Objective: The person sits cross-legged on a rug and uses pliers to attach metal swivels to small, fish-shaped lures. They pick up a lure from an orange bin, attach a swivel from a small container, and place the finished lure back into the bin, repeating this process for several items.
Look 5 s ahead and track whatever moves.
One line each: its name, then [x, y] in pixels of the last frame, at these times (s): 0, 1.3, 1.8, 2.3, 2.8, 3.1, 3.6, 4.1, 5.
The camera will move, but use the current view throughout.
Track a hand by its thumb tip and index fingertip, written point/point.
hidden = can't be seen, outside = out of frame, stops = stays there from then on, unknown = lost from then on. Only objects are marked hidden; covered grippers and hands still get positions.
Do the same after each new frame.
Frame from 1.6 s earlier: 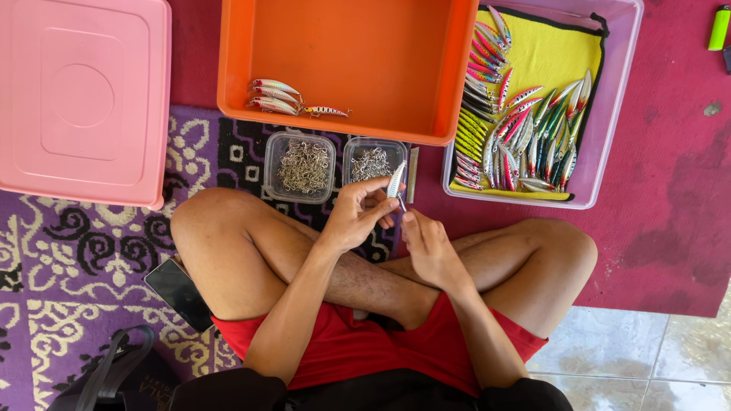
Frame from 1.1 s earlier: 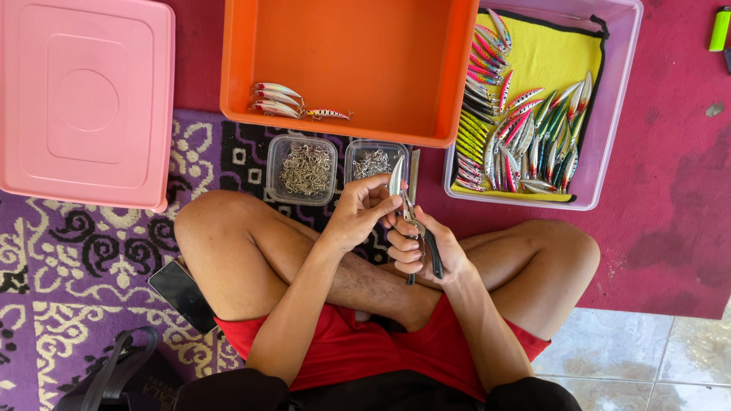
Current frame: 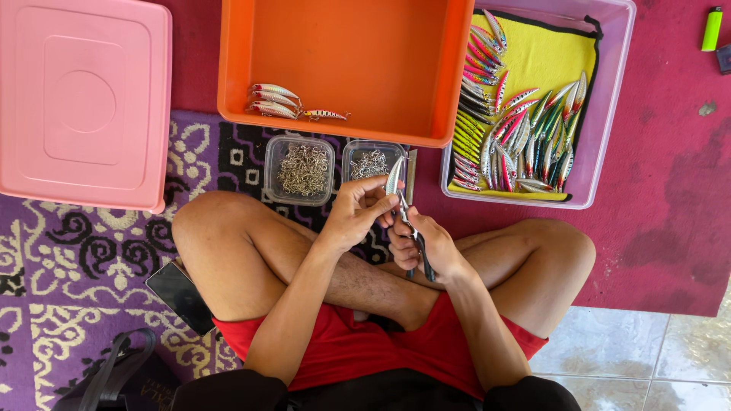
black-handled pliers: [413, 234] [403, 211] [416, 233] [404, 212] [416, 232] [416, 232] [412, 235] [420, 235] [411, 236]

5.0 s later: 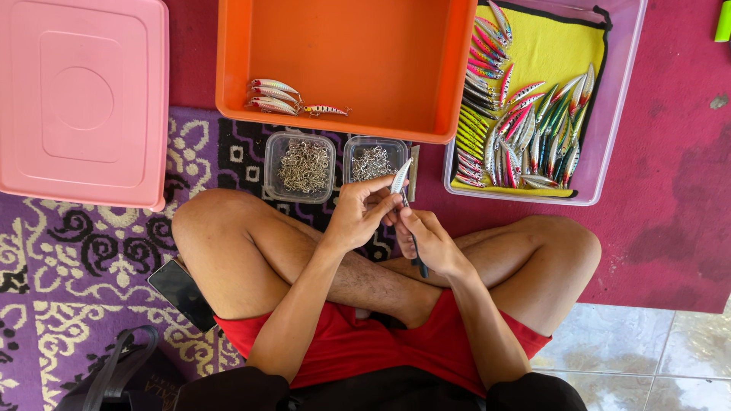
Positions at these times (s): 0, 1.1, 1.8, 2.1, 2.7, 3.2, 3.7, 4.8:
black-handled pliers: [413, 234] [421, 228] [420, 222] [421, 222] [425, 211] [500, 194] [538, 156] [441, 216]
silver and white fish lure: [401, 176] [274, 70] [280, 86] [282, 85] [286, 89] [281, 87] [275, 85] [275, 85]
left hand: [400, 198]/[405, 176] [259, 73]/[267, 67] [255, 82]/[265, 82] [251, 82]/[261, 79] [274, 83]/[275, 81] [323, 105]/[324, 82] [407, 221]/[412, 206] [419, 226]/[420, 216]
right hand: [405, 205]/[404, 233] [408, 203]/[402, 225] [406, 197]/[409, 220] [407, 198]/[407, 219] [414, 215]/[403, 203] [477, 194]/[488, 182] [527, 164]/[534, 147] [423, 226]/[423, 200]

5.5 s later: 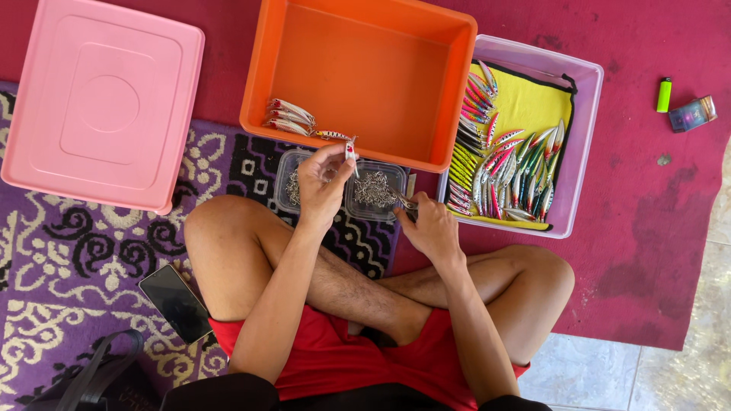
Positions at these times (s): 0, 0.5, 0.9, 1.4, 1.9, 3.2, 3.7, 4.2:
black-handled pliers: [405, 204] [401, 201] [378, 194] [383, 196] [403, 206] [371, 187] stops
left hand: [358, 158]/[353, 144] [352, 156]/[348, 143] [348, 156]/[343, 145] [342, 158]/[341, 145] [349, 163]/[346, 147] [354, 169]/[352, 150] stops
right hand: [397, 212]/[411, 208] [392, 212]/[402, 201] [371, 204]/[384, 191] [376, 203]/[386, 192] [395, 215]/[405, 206] [365, 191]/[385, 195] stops

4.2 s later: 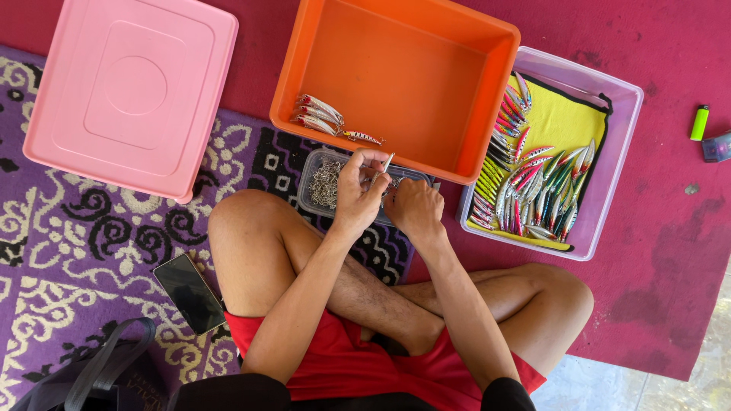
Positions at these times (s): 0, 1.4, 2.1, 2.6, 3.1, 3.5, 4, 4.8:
black-handled pliers: [393, 192] [398, 192] [456, 235] [456, 236] [460, 243] [468, 236] [445, 249] [441, 253]
silver fish lure with red markings: [386, 164] [378, 165] [398, 197] [394, 194] [399, 203] [407, 210] [417, 214] [423, 222]
small metal swivel: hidden hidden [433, 211] [433, 211] [435, 217] [444, 222] [446, 225] [454, 229]
left hand: [387, 176]/[386, 157] [379, 174]/[372, 150] [431, 209]/[431, 191] [429, 212]/[424, 188] [430, 218]/[427, 200] [437, 225]/[433, 209] [445, 231]/[451, 211] [455, 232]/[460, 219]
right hand: [392, 194]/[406, 200] [395, 199]/[409, 195] [446, 238]/[454, 234] [447, 239]/[456, 231] [457, 229]/[442, 214] [452, 219]/[453, 212] [442, 224]/[439, 225] [441, 228]/[442, 237]

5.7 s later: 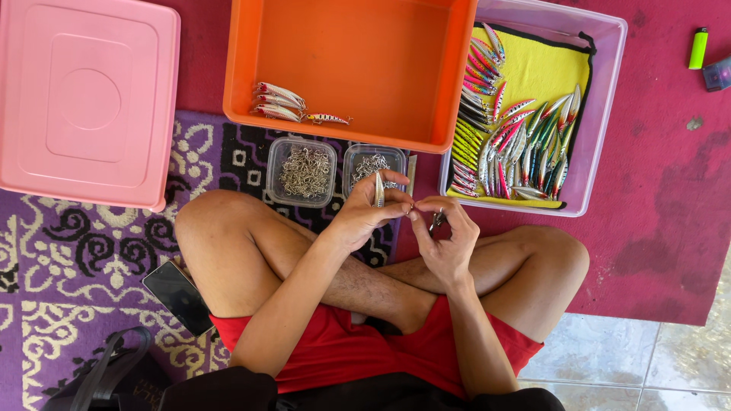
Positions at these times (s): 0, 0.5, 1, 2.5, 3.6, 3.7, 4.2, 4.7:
black-handled pliers: [436, 221] [441, 224] [438, 226] [434, 217] [407, 229] [405, 229] [402, 227] [410, 223]
silver fish lure with red markings: [379, 190] [379, 192] [369, 187] [375, 191] [370, 183] stops
small metal swivel: [412, 209] [415, 214] [408, 202] [411, 207] [406, 195] [405, 195] [404, 194] [413, 187]
left hand: [409, 209]/[406, 182] [413, 216]/[409, 184] [405, 205]/[395, 172] [412, 212]/[401, 177] [405, 197]/[390, 168] [404, 197]/[388, 168] [403, 196]/[387, 168] [387, 180]/[388, 159]
right hand: [411, 208]/[417, 208] [423, 208]/[421, 211] [420, 219]/[420, 200] [416, 206]/[417, 202] [411, 210]/[381, 229] [410, 210]/[381, 227] [409, 209]/[381, 229] [419, 203]/[392, 224]

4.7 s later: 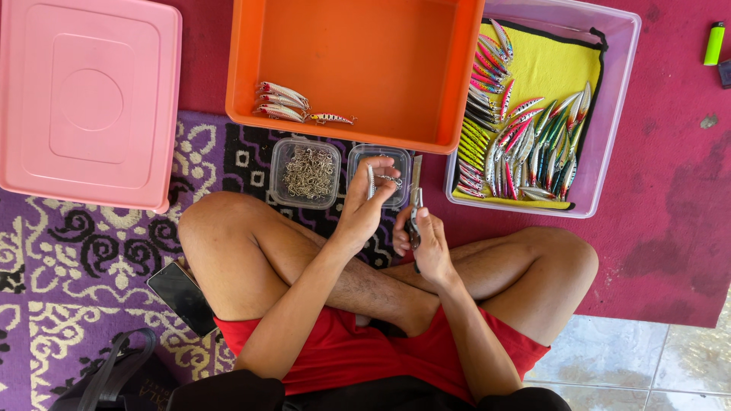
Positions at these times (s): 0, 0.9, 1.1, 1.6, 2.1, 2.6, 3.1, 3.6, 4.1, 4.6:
black-handled pliers: [415, 226] [416, 212] [416, 212] [416, 213] [414, 203] [423, 226] [414, 203] [423, 227] [422, 226] [416, 210]
silver fish lure with red markings: [370, 183] [395, 197] stops
left hand: [392, 182]/[392, 160] [404, 193]/[420, 177] [402, 196]/[418, 180] [401, 188]/[417, 178] [400, 190]/[417, 182] [401, 188]/[419, 182] [399, 195]/[406, 172] [400, 188]/[411, 170] [404, 188]/[418, 183] [400, 193]/[407, 175]
right hand: [424, 206]/[396, 227] [419, 198]/[401, 231] [419, 197]/[402, 228] [422, 199]/[407, 230] [416, 200]/[415, 224] [425, 199]/[415, 227] [414, 202]/[413, 225] [427, 199]/[415, 229] [422, 199]/[410, 228] [419, 203]/[418, 235]

